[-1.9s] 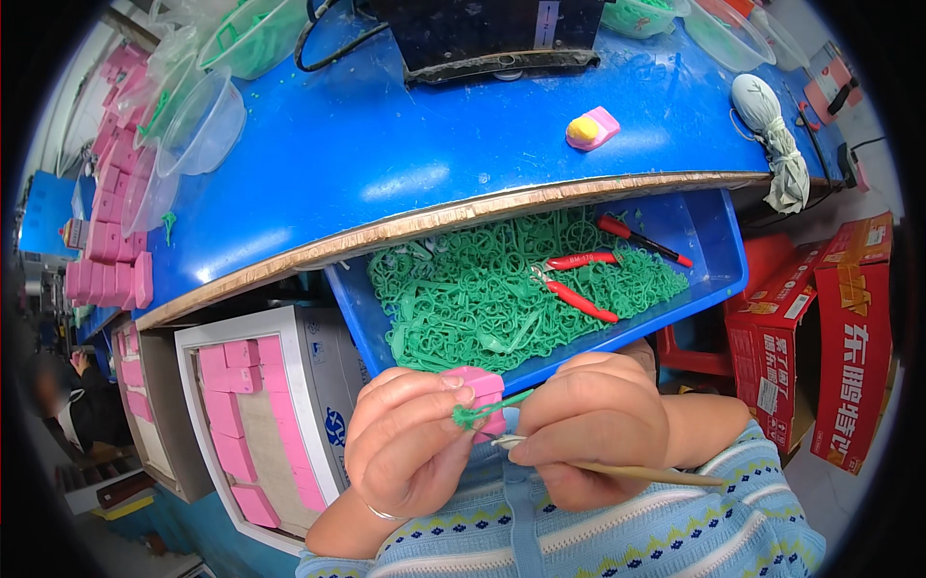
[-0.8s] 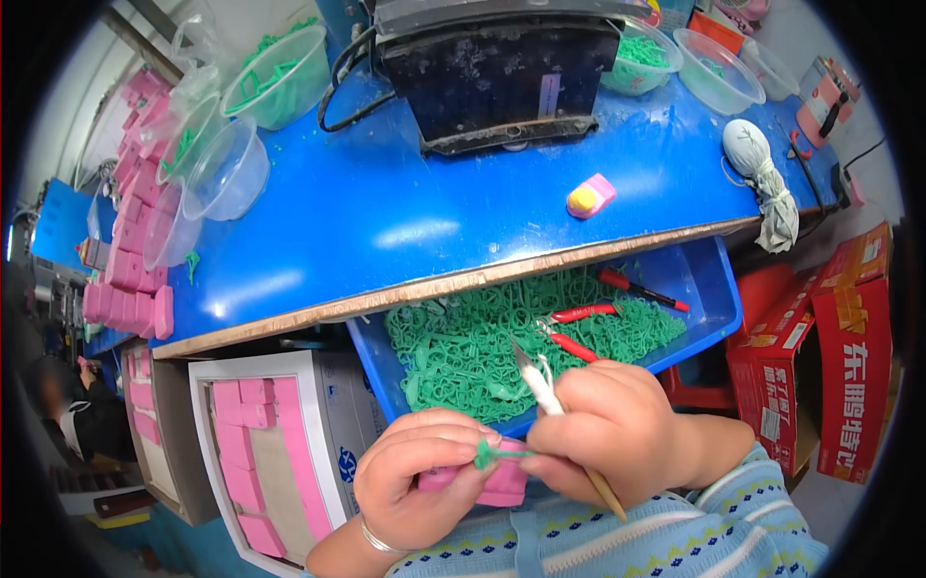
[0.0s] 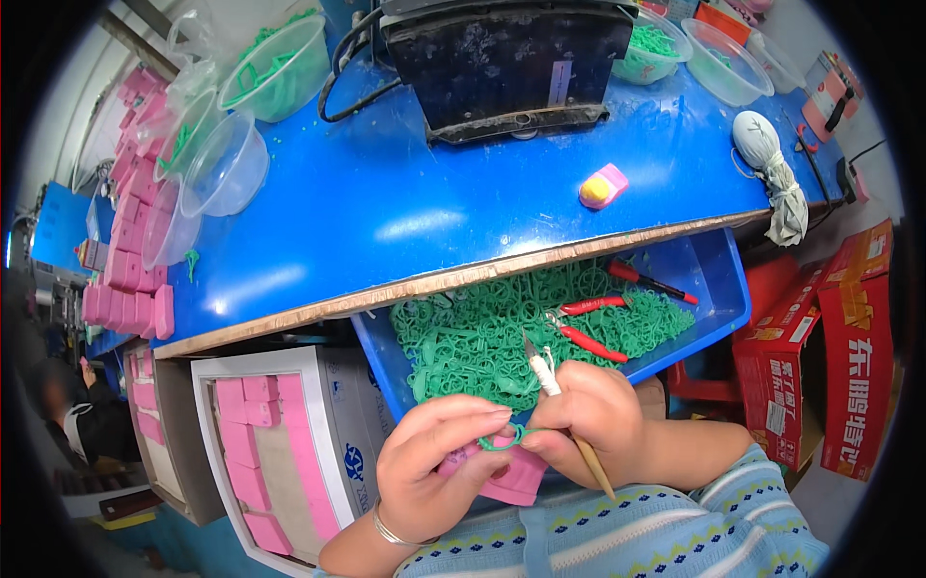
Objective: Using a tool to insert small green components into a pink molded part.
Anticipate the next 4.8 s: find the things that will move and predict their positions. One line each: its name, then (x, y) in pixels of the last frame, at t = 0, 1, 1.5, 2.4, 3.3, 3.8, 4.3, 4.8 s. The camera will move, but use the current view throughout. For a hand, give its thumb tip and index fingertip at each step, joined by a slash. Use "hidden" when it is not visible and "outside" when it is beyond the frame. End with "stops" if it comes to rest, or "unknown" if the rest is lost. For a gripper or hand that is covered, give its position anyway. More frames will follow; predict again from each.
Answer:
pink rubber mold: (501, 471) (504, 469) (508, 472) (509, 464) (508, 465) (506, 465) (513, 468) (519, 466)
wooden-handled blade tool: (567, 418) (675, 470) (650, 470) (632, 477) (642, 479) (645, 474) (649, 470) (642, 477)
left hand: (513, 462)/(499, 410) (510, 455)/(499, 418) (507, 455)/(503, 427) (516, 457)/(513, 431) (513, 456)/(513, 426) (509, 455)/(504, 425) (515, 459)/(514, 425) (516, 454)/(517, 423)
right hand: (514, 452)/(532, 429) (656, 536)/(604, 516) (550, 493)/(566, 460) (530, 475)/(551, 456) (552, 468)/(567, 462) (612, 556)/(597, 541) (556, 472)/(565, 459) (549, 463)/(560, 453)

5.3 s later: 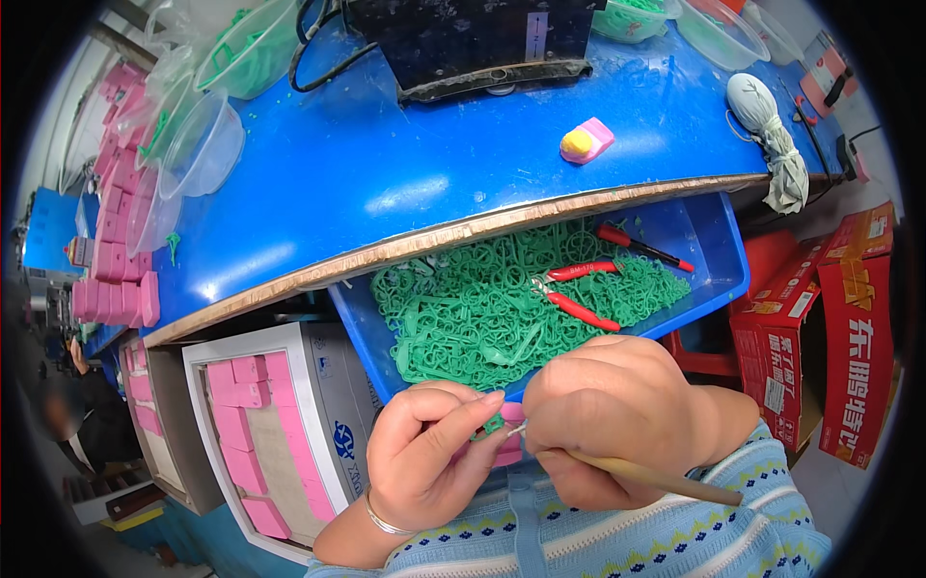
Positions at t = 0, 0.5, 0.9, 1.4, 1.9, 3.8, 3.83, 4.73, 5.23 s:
pink rubber mold: (501, 439) (500, 439) (498, 442) (498, 441) (498, 442) (487, 433) (487, 433) (492, 435) (485, 452)
wooden-handled blade tool: (625, 468) (617, 468) (629, 430) (629, 435) (622, 438) (580, 498) (579, 500) (623, 464) (630, 441)
green wax ring with stem: (492, 423) (493, 423) (491, 423) (490, 422) (489, 424) (474, 424) (474, 424) (481, 418) (468, 413)
left hand: (500, 428)/(497, 395) (501, 427)/(498, 396) (501, 430)/(497, 393) (498, 429)/(494, 394) (501, 430)/(495, 395) (485, 422)/(479, 400) (486, 421)/(480, 400) (489, 424)/(484, 392) (476, 429)/(470, 382)
right hand: (540, 451)/(538, 432) (534, 451)/(534, 430) (519, 446)/(532, 420) (523, 443)/(533, 420) (520, 442)/(530, 422) (528, 471)/(521, 455) (526, 473)/(519, 457) (526, 454)/(527, 443) (543, 443)/(547, 427)

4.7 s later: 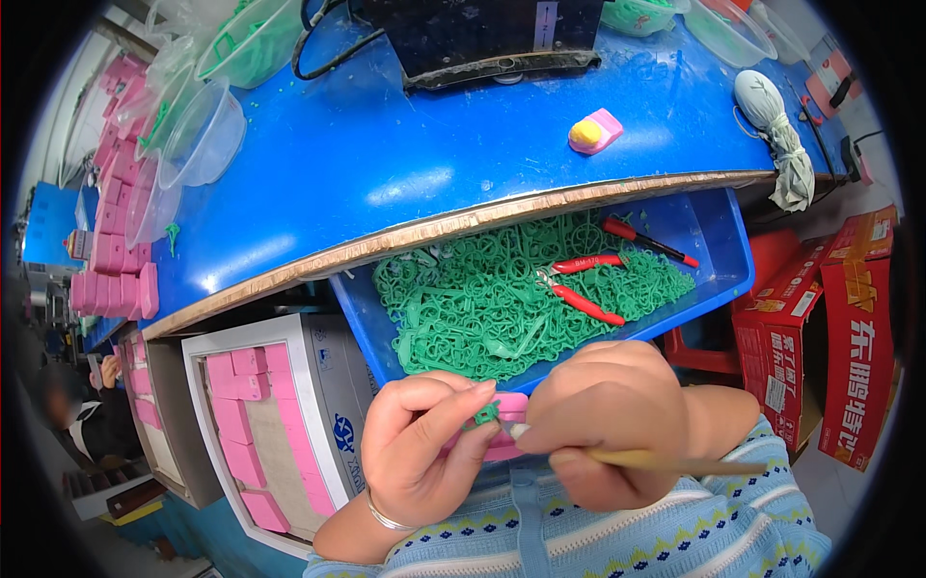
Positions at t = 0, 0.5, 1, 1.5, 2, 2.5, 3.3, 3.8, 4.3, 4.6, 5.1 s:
pink rubber mold: (496, 429) (489, 447) (497, 466) (497, 459) (497, 458) (500, 460) (499, 452) (499, 451) (501, 448) (496, 444) (495, 454)
wooden-handled blade tool: (631, 460) (638, 437) (601, 457) (594, 451) (598, 450) (597, 442) (596, 451) (589, 463) (589, 464) (567, 483) (595, 486)
green wax ring with stem: (485, 412) (472, 407) (452, 403) (457, 402) (459, 407) (463, 407) (476, 409) (473, 405) (482, 407) (482, 405) (452, 403)
left hand: (493, 418)/(488, 386) (479, 423)/(474, 375) (453, 401)/(483, 370) (466, 402)/(486, 363) (464, 405)/(487, 365) (470, 410)/(492, 365) (484, 403)/(492, 364) (478, 399)/(492, 356) (483, 400)/(492, 359) (475, 400)/(490, 353) (466, 399)/(480, 343)
right hand: (531, 449)/(534, 438) (549, 437)/(554, 421) (536, 452)/(520, 417) (536, 454)/(511, 409) (514, 460)/(499, 411) (518, 460)/(494, 407) (524, 456)/(502, 425) (531, 453)/(524, 431) (522, 465)/(518, 427) (535, 456)/(517, 430) (612, 482)/(628, 456)

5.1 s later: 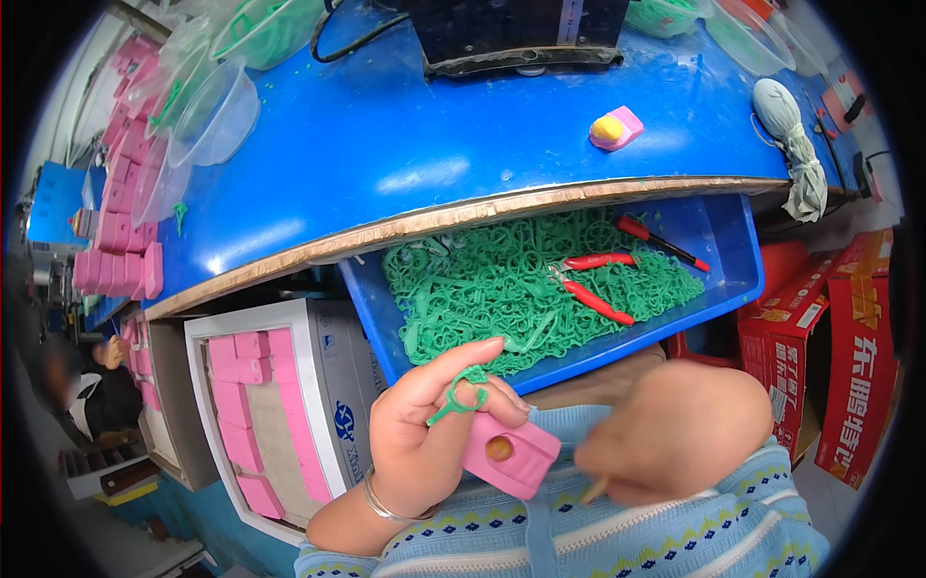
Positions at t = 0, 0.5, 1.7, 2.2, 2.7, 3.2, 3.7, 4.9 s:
wooden-handled blade tool: (598, 487) (640, 465) (629, 400) (625, 417) (627, 447) (613, 443) (609, 443) (598, 457)
green wax ring with stem: (462, 394) (484, 405) (497, 409) (495, 410) (486, 403) stops
left hand: (476, 392)/(494, 335) (500, 404)/(504, 348) (488, 404)/(508, 357) (485, 407)/(508, 358) (493, 401)/(503, 348) (489, 401)/(501, 347) (500, 403)/(503, 347) (482, 397)/(508, 344)
right hand: (615, 483)/(632, 459) (558, 475)/(556, 440) (537, 423)/(543, 398) (530, 432)/(537, 402) (528, 448)/(531, 417) (521, 449)/(515, 401) (517, 447)/(515, 402) (526, 437)/(521, 421)

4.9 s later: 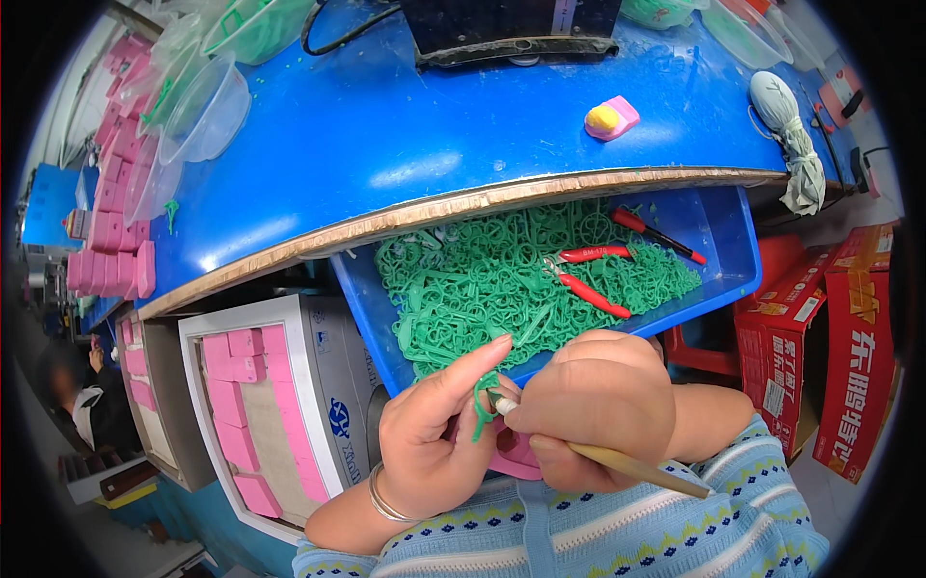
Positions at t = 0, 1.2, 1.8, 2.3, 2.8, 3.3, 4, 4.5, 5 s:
pink rubber mold: (509, 448) (488, 408) (435, 424) (443, 421) (461, 427) (475, 436) (502, 446) (502, 444) (485, 432)
wooden-handled blade tool: (596, 452) (543, 400) (593, 303) (534, 338) (595, 362) (597, 357) (586, 345) (575, 427) (575, 410)
green wax ring with stem: (486, 397) hidden hidden hidden (506, 359) (516, 391) (511, 348) (502, 400) (483, 382)
left hand: (476, 393)/(502, 339) (466, 389)/(465, 339) (424, 370)/(416, 334) (437, 376)/(440, 344) (473, 391)/(472, 342) (484, 400)/(487, 377) (496, 397)/(512, 383) (466, 364)/(481, 390) (499, 405)/(487, 343)
right hand: (522, 434)/(516, 416) (504, 416)/(530, 401) (562, 321)/(554, 273) (549, 335)/(537, 315) (536, 389)/(526, 372) (537, 403)/(515, 388) (506, 371)/(506, 368) (506, 395)/(495, 380) (503, 397)/(513, 382)

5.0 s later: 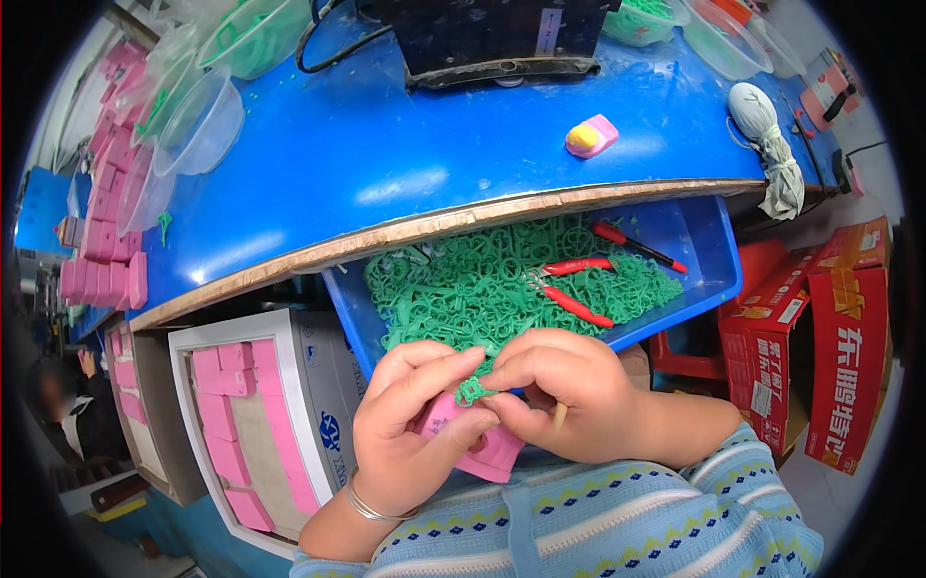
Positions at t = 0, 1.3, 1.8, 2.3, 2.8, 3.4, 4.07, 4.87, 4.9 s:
pink rubber mold: (475, 438) (482, 442) (478, 451) (484, 449) (454, 354) (466, 369) (452, 436) (496, 403) (496, 405)
wooden-handled blade tool: (560, 413) (565, 370) (574, 378) (589, 364) (689, 143) (650, 101) stops
green wax ring with stem: (472, 390) (477, 394) (485, 407) (493, 384) hidden hidden hidden hidden hidden
small pink and yellow mold insert: (592, 137) (592, 137) (592, 137) (592, 137) (592, 137) (564, 295) (521, 286) (509, 305) (509, 307)
left hand: (487, 412)/(474, 353) (483, 414)/(472, 386) (474, 416)/(469, 393) (455, 379)/(467, 382) (408, 350)/(478, 346) (495, 430)/(451, 320) (350, 387)/(472, 287) (495, 401)/(473, 331) (501, 407)/(484, 330)
right hand: (490, 405)/(500, 389) (501, 413)/(490, 397) (502, 418)/(498, 405) (515, 393)/(502, 374) (681, 158)/(685, 136) (581, 290)/(569, 275) (540, 353)/(514, 334) (499, 393)/(499, 337) (501, 395)/(499, 337)

